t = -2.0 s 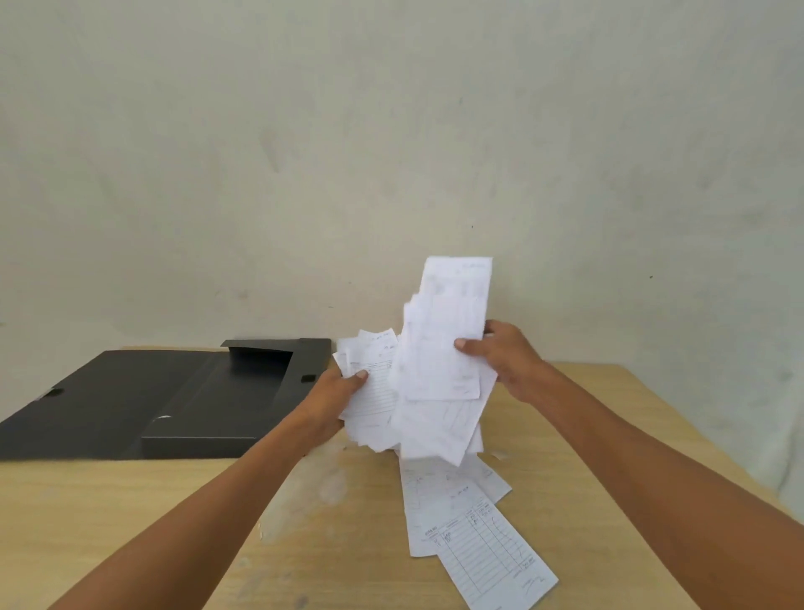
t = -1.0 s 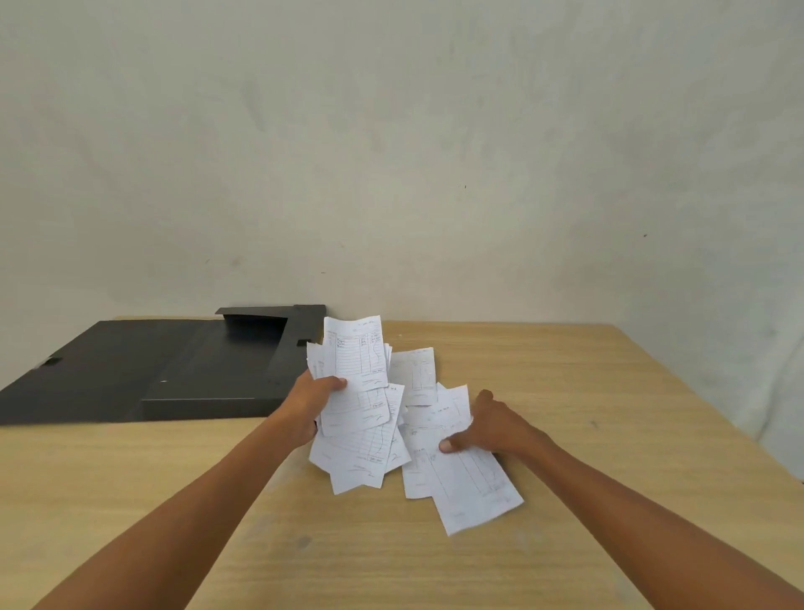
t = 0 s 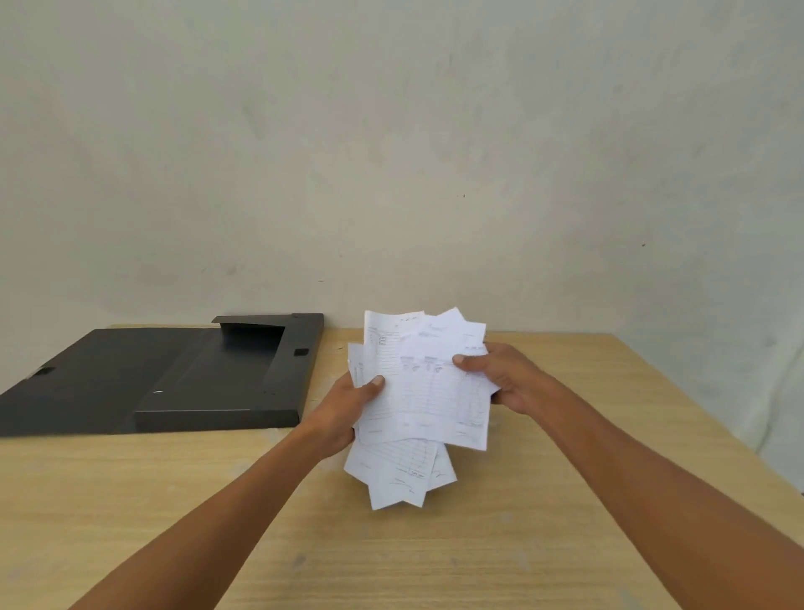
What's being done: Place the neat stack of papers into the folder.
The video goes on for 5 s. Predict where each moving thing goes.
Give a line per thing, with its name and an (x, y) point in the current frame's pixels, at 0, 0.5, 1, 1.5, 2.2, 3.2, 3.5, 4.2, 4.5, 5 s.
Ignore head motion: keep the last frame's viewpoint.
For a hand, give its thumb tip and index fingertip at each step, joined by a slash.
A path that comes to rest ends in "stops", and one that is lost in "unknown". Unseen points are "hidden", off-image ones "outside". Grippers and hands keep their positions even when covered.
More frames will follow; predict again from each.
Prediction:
stack of white paper receipts: (404, 405) (360, 396) (364, 401) (381, 409) (404, 339) (415, 385) (415, 383) (413, 354) (419, 383) (420, 383)
single white receipt: (415, 379) (416, 375) (426, 365) (386, 392) hidden hidden hidden hidden hidden hidden
left hand: (383, 378)/(392, 371) (339, 368)/(345, 364) (335, 365)/(351, 370) (363, 368)/(373, 373) (390, 334)/(367, 311) (400, 370)/(384, 349) (404, 360)/(379, 332) (401, 351)/(392, 341) (413, 367)/(394, 348) (407, 332)/(402, 348)
right hand: (452, 365)/(453, 358) (419, 349)/(431, 368) (448, 374)/(458, 367) (391, 400)/(410, 394) (426, 342)/(427, 327) (425, 384)/(437, 367) (425, 363)/(444, 342) (427, 355)/(431, 341) (423, 375)/(436, 361) (434, 371)/(443, 333)

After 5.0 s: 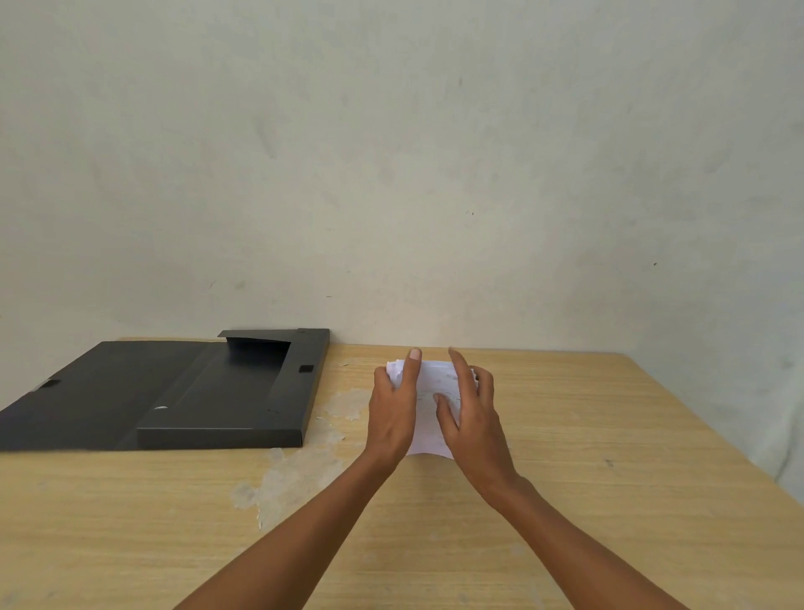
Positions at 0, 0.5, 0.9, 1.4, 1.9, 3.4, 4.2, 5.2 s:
stack of white paper receipts: (428, 405) (426, 395) (431, 404) (429, 403) (426, 406) (276, 388) (258, 373) (253, 376)
left hand: (415, 353)/(409, 368) (406, 343)/(409, 357) (414, 364)/(412, 373) (422, 396)/(407, 390) (414, 410)/(402, 397) (272, 380)/(276, 374) (265, 375)/(251, 375) (75, 416)/(66, 415)
right hand: (443, 393)/(452, 354) (442, 385)/(453, 356) (436, 403)/(455, 382) (435, 407)/(445, 393) (436, 422)/(440, 399) (310, 379)/(303, 376) (288, 392)/(303, 369) (200, 418)/(215, 391)

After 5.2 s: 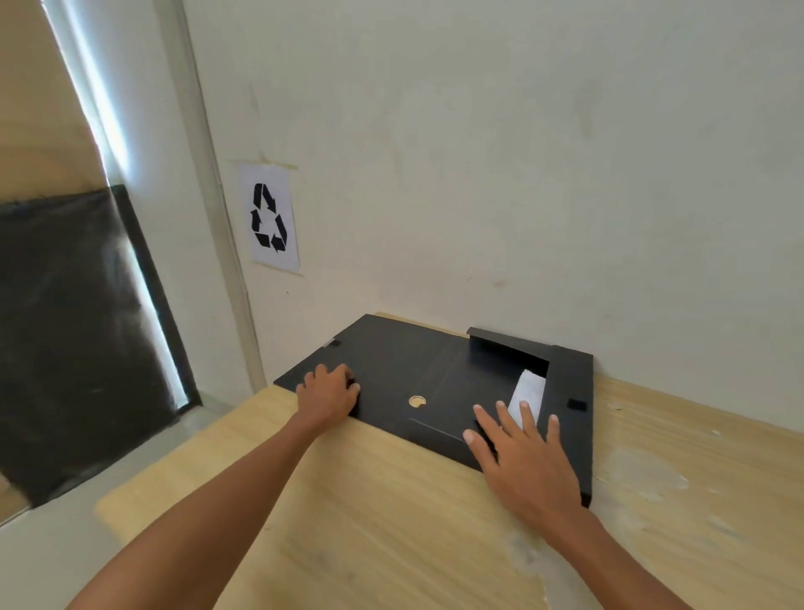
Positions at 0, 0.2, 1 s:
black box folder: (446, 392) (445, 392) (501, 390)
left hand: (355, 384)/(347, 378) (324, 374)/(300, 375) (489, 340)/(495, 285)
right hand: (472, 433)/(479, 402) (470, 431)/(477, 403) (534, 400)/(525, 382)

